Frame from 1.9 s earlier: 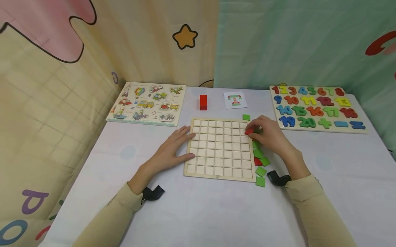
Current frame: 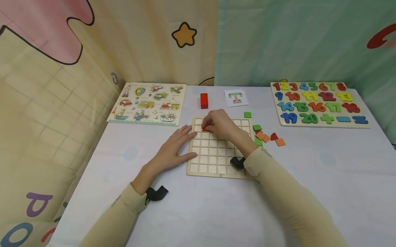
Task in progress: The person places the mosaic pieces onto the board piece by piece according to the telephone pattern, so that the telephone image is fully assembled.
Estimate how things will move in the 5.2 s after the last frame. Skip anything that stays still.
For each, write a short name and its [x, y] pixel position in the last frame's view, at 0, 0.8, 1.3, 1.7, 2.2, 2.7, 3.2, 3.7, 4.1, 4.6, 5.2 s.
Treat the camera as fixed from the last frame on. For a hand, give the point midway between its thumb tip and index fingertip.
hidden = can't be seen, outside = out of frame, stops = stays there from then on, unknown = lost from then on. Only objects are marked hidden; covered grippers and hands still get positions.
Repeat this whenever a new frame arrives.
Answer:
green square tile: [247, 115] [248, 115] [248, 115] [248, 115] [250, 113] [217, 126] [214, 128] stops
right hand: [202, 128] [243, 111] [247, 114] [248, 115] [247, 111] [217, 123] [214, 126] [218, 125] [252, 124] [254, 125] [255, 120]

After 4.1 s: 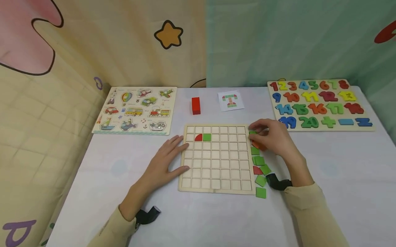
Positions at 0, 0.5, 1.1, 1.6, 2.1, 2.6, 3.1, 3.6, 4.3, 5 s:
green square tile: [252, 133] [253, 132] [253, 129] [221, 135] [214, 136] stops
right hand: [248, 131] [251, 132] [251, 127] [220, 132] [215, 135] [249, 133] [256, 139] [258, 136] [215, 143] [212, 145]

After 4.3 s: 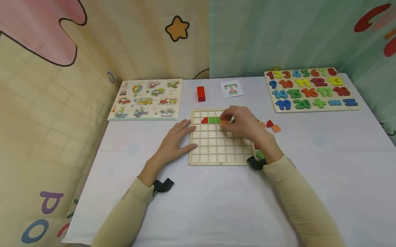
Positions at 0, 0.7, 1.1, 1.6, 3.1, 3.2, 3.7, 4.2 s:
right hand: [220, 124] [217, 127] [217, 129] [221, 127] [253, 118] [254, 116] [253, 112] [252, 112]

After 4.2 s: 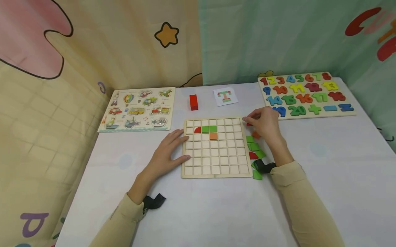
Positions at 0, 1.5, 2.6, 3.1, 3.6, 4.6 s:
red quarter-circle tile: [249, 123] [228, 128] stops
orange square tile: [256, 134] [256, 134] [256, 134] [250, 132] [218, 139] [214, 142]
right hand: [246, 119] [247, 127] [256, 133] [248, 129] [216, 136] [213, 137]

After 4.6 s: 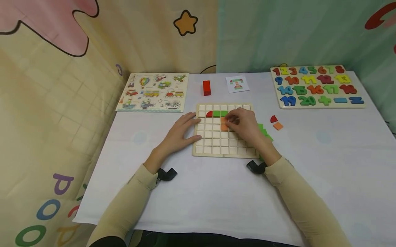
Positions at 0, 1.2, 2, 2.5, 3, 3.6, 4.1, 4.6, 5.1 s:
orange square tile: [278, 126] [279, 125] [255, 126] [227, 133] [225, 135] stops
right hand: [224, 122] [277, 123] [251, 124] [226, 131] [223, 133] [220, 127] [237, 120] [258, 126] [259, 129]

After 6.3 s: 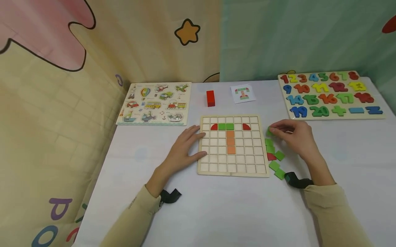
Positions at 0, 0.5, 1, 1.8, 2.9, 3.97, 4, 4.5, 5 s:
green square tile: [271, 132] [244, 126] [238, 127] [238, 126] [238, 126] hidden hidden hidden hidden
green square tile: [269, 142] [269, 142] [269, 142] [269, 142] [268, 134] [226, 128] [224, 129] [216, 134] [214, 134]
right hand: [270, 128] [246, 124] [238, 124] [268, 132] [267, 135] [226, 125] [224, 126] [215, 130] [213, 132]

